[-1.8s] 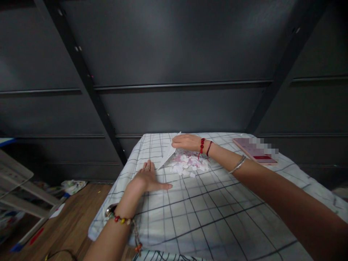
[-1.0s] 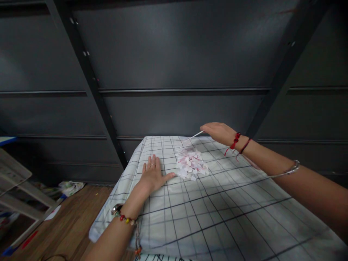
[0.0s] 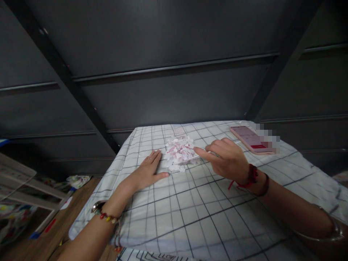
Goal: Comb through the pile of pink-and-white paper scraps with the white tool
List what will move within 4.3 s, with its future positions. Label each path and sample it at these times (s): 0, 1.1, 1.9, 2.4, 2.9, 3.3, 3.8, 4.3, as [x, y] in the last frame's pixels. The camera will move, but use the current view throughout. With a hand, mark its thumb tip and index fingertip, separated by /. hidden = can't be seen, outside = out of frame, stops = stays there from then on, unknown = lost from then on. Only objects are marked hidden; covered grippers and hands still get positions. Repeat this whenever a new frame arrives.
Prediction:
white slotted plastic tool: [197, 156] [203, 163] [203, 157] [203, 156] [200, 161] [199, 160] [198, 164] [201, 166]
small clump of white paper scraps: hidden [189, 177] [188, 176] [188, 176] [188, 176] [188, 176] [188, 176] [191, 184]
right hand: [208, 153]/[193, 152] [219, 151]/[206, 151] [220, 148]/[208, 147] [220, 148]/[206, 146] [217, 152]/[204, 151] [217, 152]/[204, 151] [215, 155]/[204, 154] [215, 156]/[205, 156]

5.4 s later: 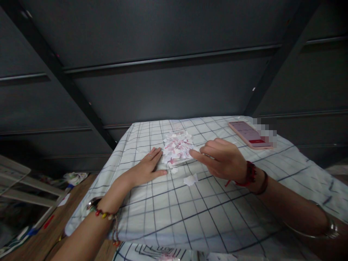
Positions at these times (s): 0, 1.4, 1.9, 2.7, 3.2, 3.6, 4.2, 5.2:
white slotted plastic tool: [188, 159] [201, 154] [198, 155] [191, 172] [192, 172] [193, 173] [207, 204] outside
small clump of white paper scraps: [190, 180] [190, 180] [190, 180] [189, 182] [191, 187] [191, 191] [198, 210] outside
right hand: [205, 154]/[193, 155] [220, 146]/[208, 145] [217, 146]/[204, 145] [210, 162]/[197, 163] [211, 161]/[200, 161] [212, 161]/[200, 164] [240, 198]/[221, 196] [249, 244]/[222, 225]

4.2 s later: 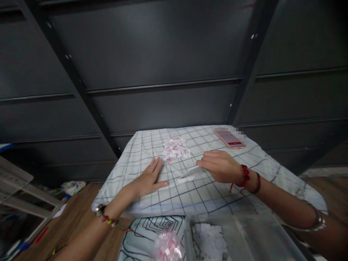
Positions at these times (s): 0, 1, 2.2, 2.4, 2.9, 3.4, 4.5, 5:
white slotted plastic tool: [190, 171] [194, 191] [225, 217] [218, 187] [192, 145] [183, 146] [185, 148] [183, 152]
small clump of white paper scraps: [186, 179] [194, 203] hidden hidden hidden hidden hidden hidden
left hand: [168, 184]/[164, 161] [174, 205]/[169, 174] [175, 204]/[170, 174] [175, 192]/[171, 168] [172, 161]/[166, 142] [171, 165]/[169, 142] unknown
right hand: [206, 164]/[198, 167] [205, 178]/[196, 176] [245, 203]/[234, 203] [234, 178]/[223, 178] [197, 139]/[193, 138] [187, 140]/[185, 140] [189, 142]/[190, 143] unknown

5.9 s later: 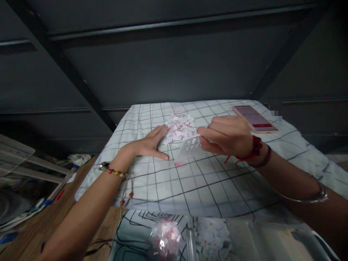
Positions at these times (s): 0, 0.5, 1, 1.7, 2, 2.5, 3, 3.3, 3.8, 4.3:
white slotted plastic tool: [189, 148] [200, 130] [202, 137] [203, 143] [198, 161] [190, 182] [161, 247] outside [228, 145] [216, 146]
pink paper scrap: [179, 164] [178, 164] [178, 164] [178, 164] [178, 164] [178, 164] [170, 185] hidden hidden hidden
right hand: [198, 137]/[201, 136] [208, 119]/[212, 121] [211, 121]/[213, 126] [213, 131]/[216, 133] [214, 156]/[214, 156] [208, 176]/[210, 174] [182, 245]/[192, 241] outside [245, 132]/[244, 132] [229, 135]/[228, 134]

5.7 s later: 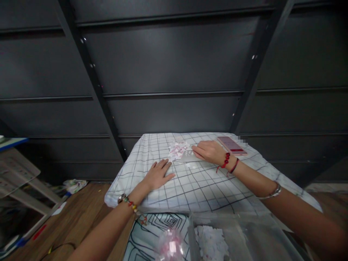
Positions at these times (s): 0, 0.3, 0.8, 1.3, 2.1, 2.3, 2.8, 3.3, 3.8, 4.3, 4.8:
white slotted plastic tool: [189, 156] [194, 158] [197, 158] [202, 155] [203, 151] [203, 152] [202, 152] [209, 155] [208, 154] [218, 158] [205, 171]
few white paper scraps: hidden [191, 166] [191, 178] [191, 178] [191, 178] [191, 178] [191, 178] [191, 178] [191, 178] [191, 178] [194, 180]
right hand: [194, 152]/[195, 151] [200, 155]/[200, 154] [201, 152]/[202, 152] [207, 148]/[208, 148] [207, 146]/[209, 147] [206, 147]/[208, 148] [207, 147]/[209, 148] [212, 148]/[215, 149] [211, 148]/[214, 149] [222, 151]/[224, 152] [210, 160]/[214, 163]

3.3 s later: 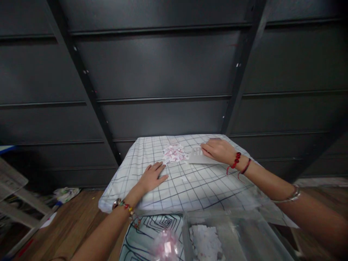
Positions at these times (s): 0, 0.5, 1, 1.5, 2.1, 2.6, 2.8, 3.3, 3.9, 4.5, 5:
white slotted plastic tool: [200, 157] [199, 156] [207, 159] [195, 171] [186, 168] [204, 181] [202, 175] [212, 198] [206, 159] [193, 167] [173, 203]
few white paper scraps: [184, 178] [184, 178] [184, 178] [187, 181] [190, 179] [196, 192] [200, 191] [203, 206] hidden hidden hidden
right hand: [202, 150]/[205, 150] [201, 150]/[204, 150] [211, 152]/[213, 153] [200, 161]/[203, 163] [192, 162]/[193, 162] [210, 173]/[209, 171] [208, 170]/[208, 169] [224, 190]/[225, 191] [209, 151]/[212, 153] [199, 160]/[201, 163] [181, 193]/[184, 196]

